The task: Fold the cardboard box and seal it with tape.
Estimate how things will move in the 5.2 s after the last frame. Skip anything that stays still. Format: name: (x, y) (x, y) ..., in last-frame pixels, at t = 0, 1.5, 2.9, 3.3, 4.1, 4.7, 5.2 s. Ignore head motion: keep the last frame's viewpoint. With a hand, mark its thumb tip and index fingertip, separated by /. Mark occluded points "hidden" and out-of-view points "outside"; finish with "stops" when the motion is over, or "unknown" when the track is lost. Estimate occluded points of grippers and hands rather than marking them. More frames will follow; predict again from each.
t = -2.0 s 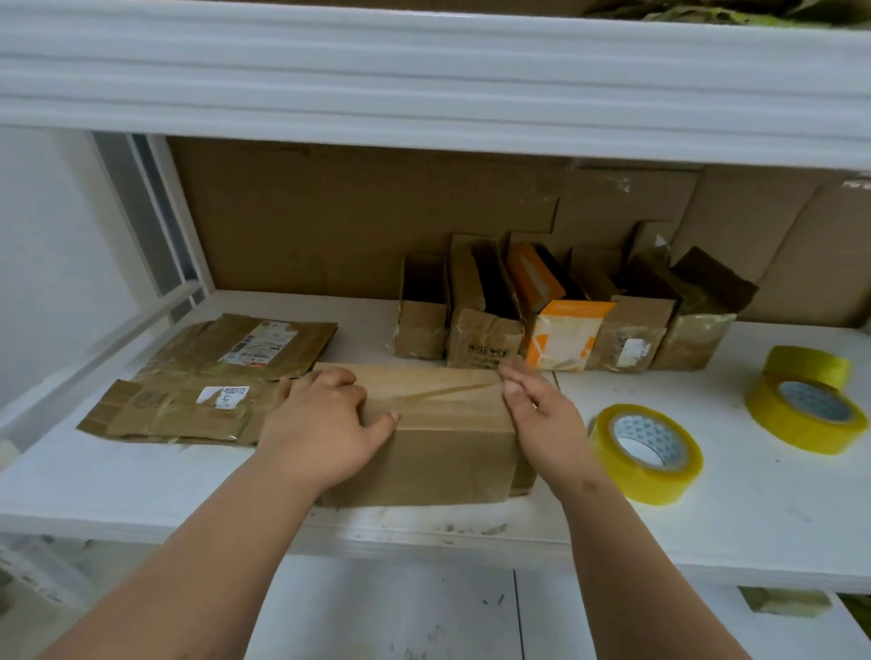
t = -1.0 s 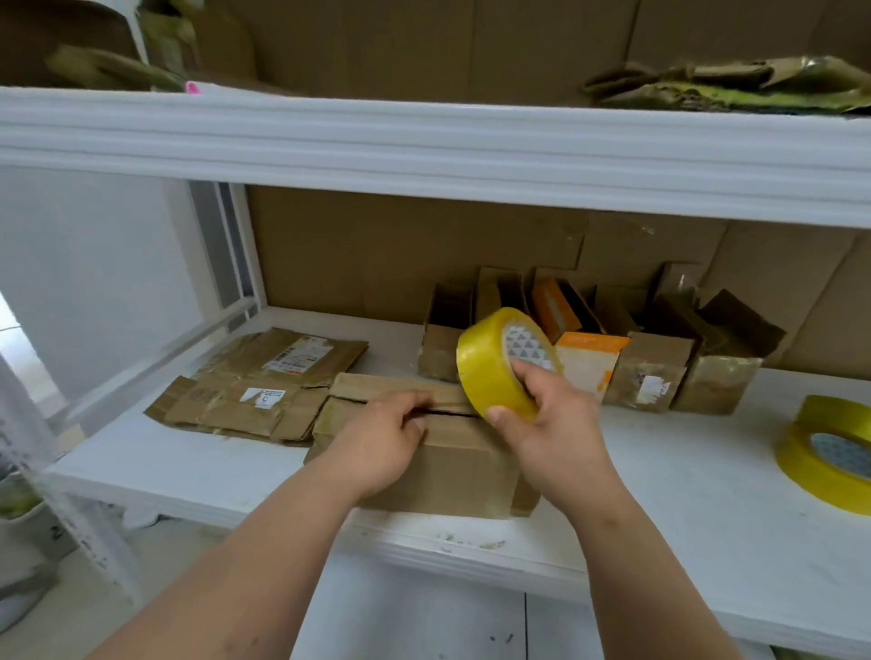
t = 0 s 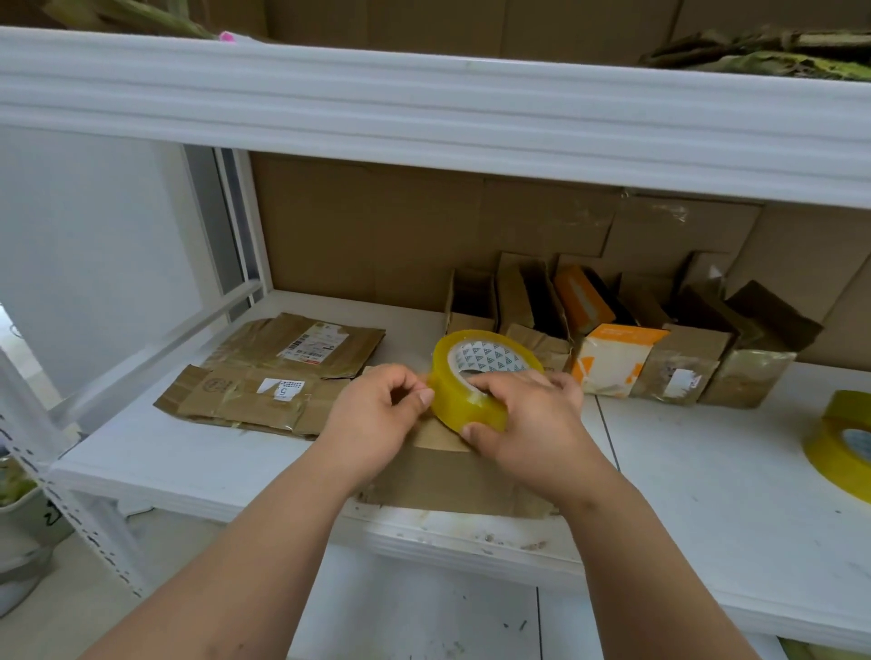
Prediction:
brown cardboard box with shipping label: (442, 469) (442, 469) (442, 469) (442, 469) (454, 465) (465, 470) (470, 463)
yellow packing tape roll: (483, 378) (494, 377) (550, 419) (534, 410) (543, 405) (556, 393) (636, 404)
left hand: (428, 390)/(426, 401) (355, 357)/(371, 362) (316, 378)/(330, 380) (339, 400)/(343, 406) (459, 424)/(427, 341) (474, 448)/(436, 367) (494, 450)/(436, 362)
right hand: (463, 416)/(458, 375) (510, 388)/(506, 387) (497, 342)/(524, 362) (490, 348)/(518, 360) (490, 341)/(511, 357) (576, 350)/(542, 361) (628, 357)/(608, 359)

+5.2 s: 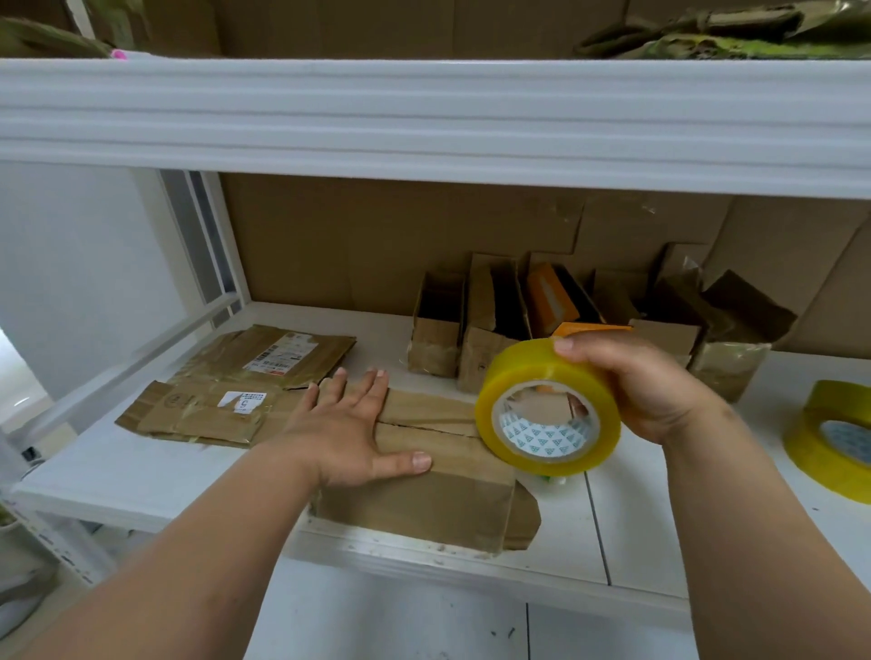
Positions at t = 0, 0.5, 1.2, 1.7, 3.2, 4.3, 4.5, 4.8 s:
brown cardboard box with shipping label: (415, 472) (413, 472) (413, 462) (412, 461) (402, 415) (399, 396) stops
yellow packing tape roll: (547, 408) (592, 453) (564, 477) (564, 495) (462, 512) (470, 519) stops
green utility knife: (548, 478) (548, 478) (548, 478) (548, 478) (548, 478) (548, 478) (548, 478) (527, 451)
left hand: (428, 459)/(387, 369) (431, 457)/(392, 378) (480, 485)/(443, 388) (472, 483)/(461, 395) (397, 428)/(428, 390) (437, 444)/(440, 463) (458, 451)/(449, 454) (459, 459)/(448, 452)
right hand: (556, 358)/(545, 360) (571, 407)/(567, 407) (536, 427)/(535, 433) (553, 441)/(551, 449) (456, 489)/(448, 488) (468, 480)/(453, 484) (486, 500)/(463, 483) (521, 463)/(526, 441)

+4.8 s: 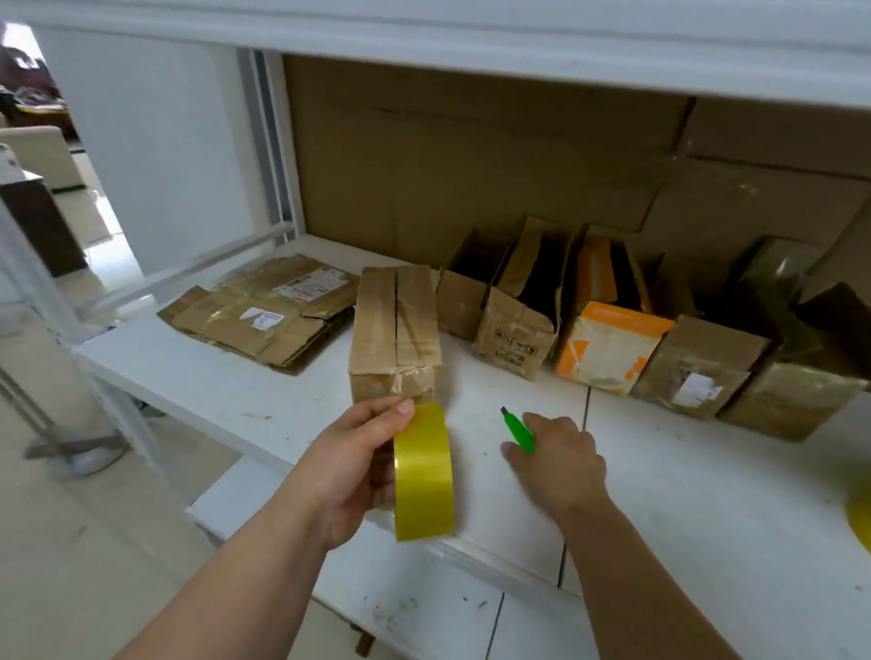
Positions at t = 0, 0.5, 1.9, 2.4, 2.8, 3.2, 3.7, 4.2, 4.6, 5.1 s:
brown cardboard box with shipping label: (396, 340) (396, 340) (396, 340) (396, 340) (396, 340) (400, 335) (403, 338) (405, 325) stops
yellow packing tape roll: (423, 471) (421, 467) (423, 473) (422, 473) (426, 471) (424, 471) (427, 480) (432, 479) (446, 461) (430, 410)
green utility knife: (519, 430) (465, 372) (501, 424) (527, 401) stops
left hand: (418, 412)/(419, 406) (417, 407)/(419, 405) (419, 412)/(415, 406) (420, 412)/(420, 405) (401, 384)/(396, 434) (423, 370)/(406, 316) (408, 382)/(407, 310) (434, 395)/(428, 397) (421, 381)/(417, 391) (352, 337)/(359, 361)
right hand: (509, 441)/(524, 421) (471, 374)/(458, 376) (507, 431)/(497, 418) (421, 401)/(421, 407) (414, 402)/(420, 404) (415, 399)/(418, 400) (425, 406)/(424, 407) (433, 403)/(423, 408) (434, 393)/(426, 378) (463, 438)/(447, 409)

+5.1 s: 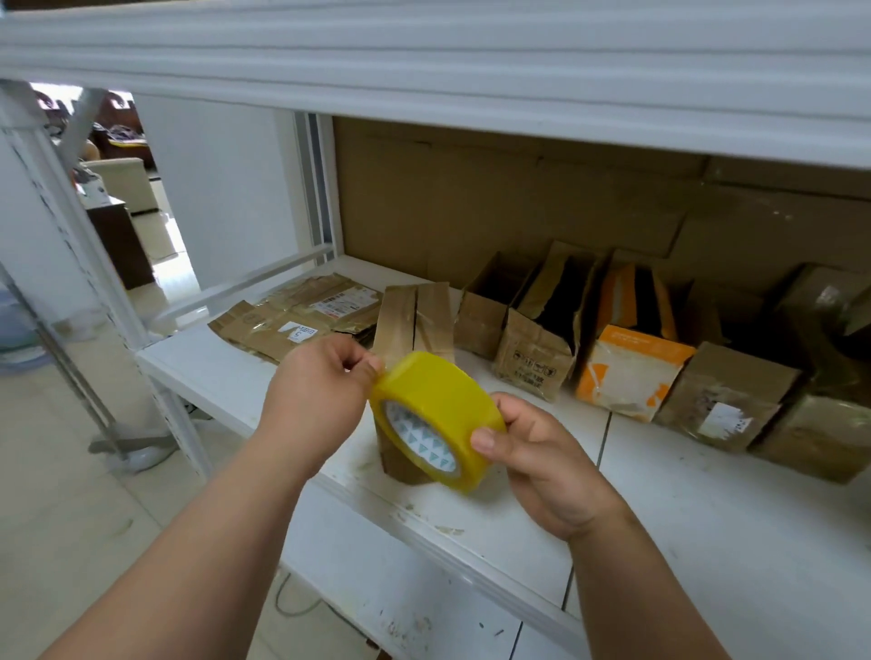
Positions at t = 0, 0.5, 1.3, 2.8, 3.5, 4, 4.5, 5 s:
brown cardboard box with shipping label: (412, 340) (412, 340) (412, 340) (424, 352) (419, 353) (385, 336) (325, 341) (346, 353)
yellow packing tape roll: (435, 420) (495, 410) (538, 377) (502, 415) (498, 415) (420, 421) (339, 435) (326, 445)
left hand: (370, 351)/(375, 373) (326, 314)/(334, 326) (314, 366)/(319, 373) (433, 383)/(379, 347) (438, 388)/(369, 358) (369, 370)/(338, 325) (309, 374)/(299, 318) (324, 379)/(301, 323)
right hand: (461, 447)/(453, 422) (515, 404)/(500, 397) (520, 329)/(515, 340) (475, 373)/(487, 386) (470, 374)/(490, 390) (426, 400)/(422, 395) (342, 410)/(352, 404) (322, 417)/(335, 415)

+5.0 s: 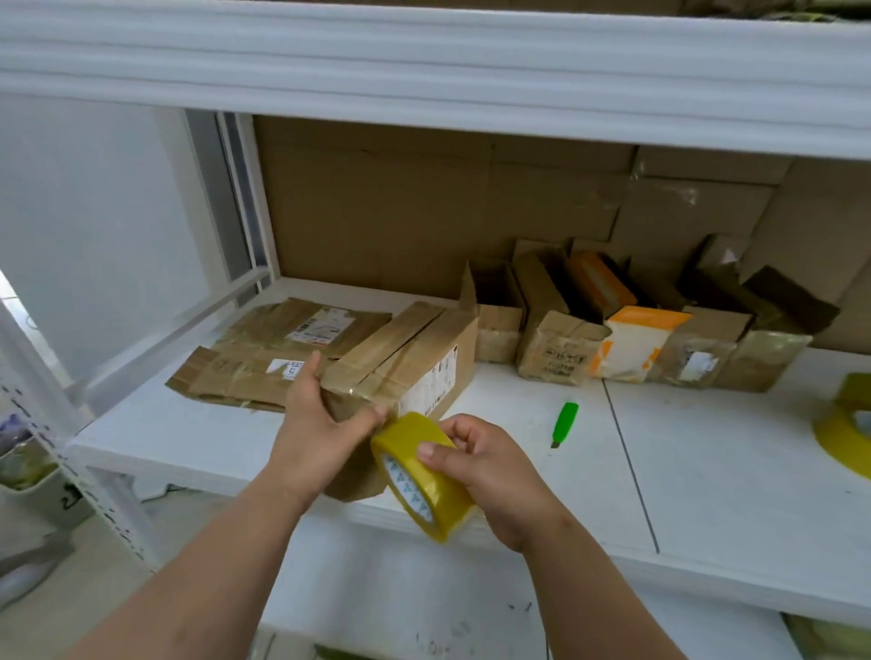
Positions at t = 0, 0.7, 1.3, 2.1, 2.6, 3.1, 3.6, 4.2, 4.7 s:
brown cardboard box with shipping label: (403, 377) (398, 372) (460, 382) (456, 371) (475, 366) stops
yellow packing tape roll: (423, 476) (395, 493) (427, 468) (438, 463) (447, 459) (442, 466) (444, 472) stops
green utility knife: (563, 423) (563, 423) (563, 423) (563, 423) (563, 423) (563, 426) (563, 428) (474, 397) (439, 399)
left hand: (391, 409)/(324, 356) (369, 419)/(319, 345) (420, 395)/(390, 339) (394, 361)/(358, 340) (427, 407)/(414, 410) (427, 420)/(414, 403) (432, 433)/(429, 410) (433, 421)/(421, 410) (433, 421)/(425, 410)
right hand: (414, 448)/(417, 443) (411, 489)/(397, 446) (434, 460)/(433, 428) (445, 438)/(431, 441) (450, 439)/(434, 440) (575, 426)/(551, 409) (584, 425)/(563, 414) (455, 408)/(452, 386) (431, 397)/(432, 403)

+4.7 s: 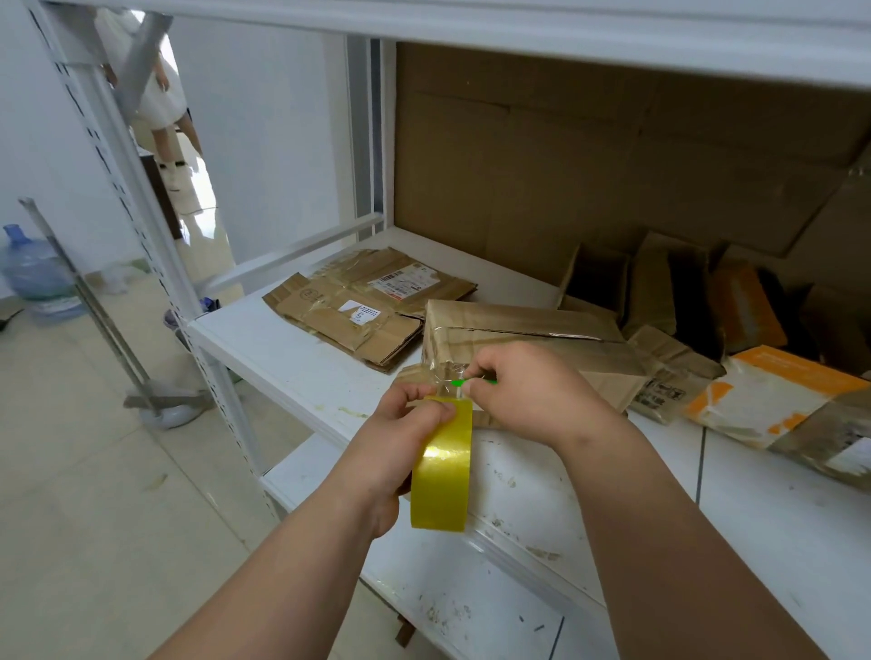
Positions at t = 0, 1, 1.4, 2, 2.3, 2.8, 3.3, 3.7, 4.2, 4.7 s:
brown cardboard box with shipping label: (528, 354) (528, 354) (528, 354) (525, 366) (526, 369) (526, 368) (522, 365) (514, 359) (477, 374) (540, 338)
yellow packing tape roll: (441, 463) (398, 474) (400, 469) (377, 437) (385, 431) (383, 425) (379, 426) (383, 430) (400, 445) (421, 454)
green utility knife: (460, 384) (492, 389) (502, 444) (513, 461) stops
left hand: (451, 405)/(448, 391) (419, 413)/(425, 396) (423, 395)/(421, 393) (418, 341)/(399, 370) (433, 351)/(416, 369) (445, 363)/(419, 372) (445, 348)/(416, 355) (443, 353)/(421, 369) (452, 370)/(433, 384) (471, 362)/(457, 366)
right hand: (459, 379)/(461, 386) (509, 382)/(502, 388) (515, 444)/(502, 437) (451, 356)/(466, 324) (451, 360)/(465, 335) (457, 364)/(462, 333) (566, 377)/(611, 327) (553, 373)/(597, 359) (522, 413)/(566, 345) (566, 409)/(640, 338)

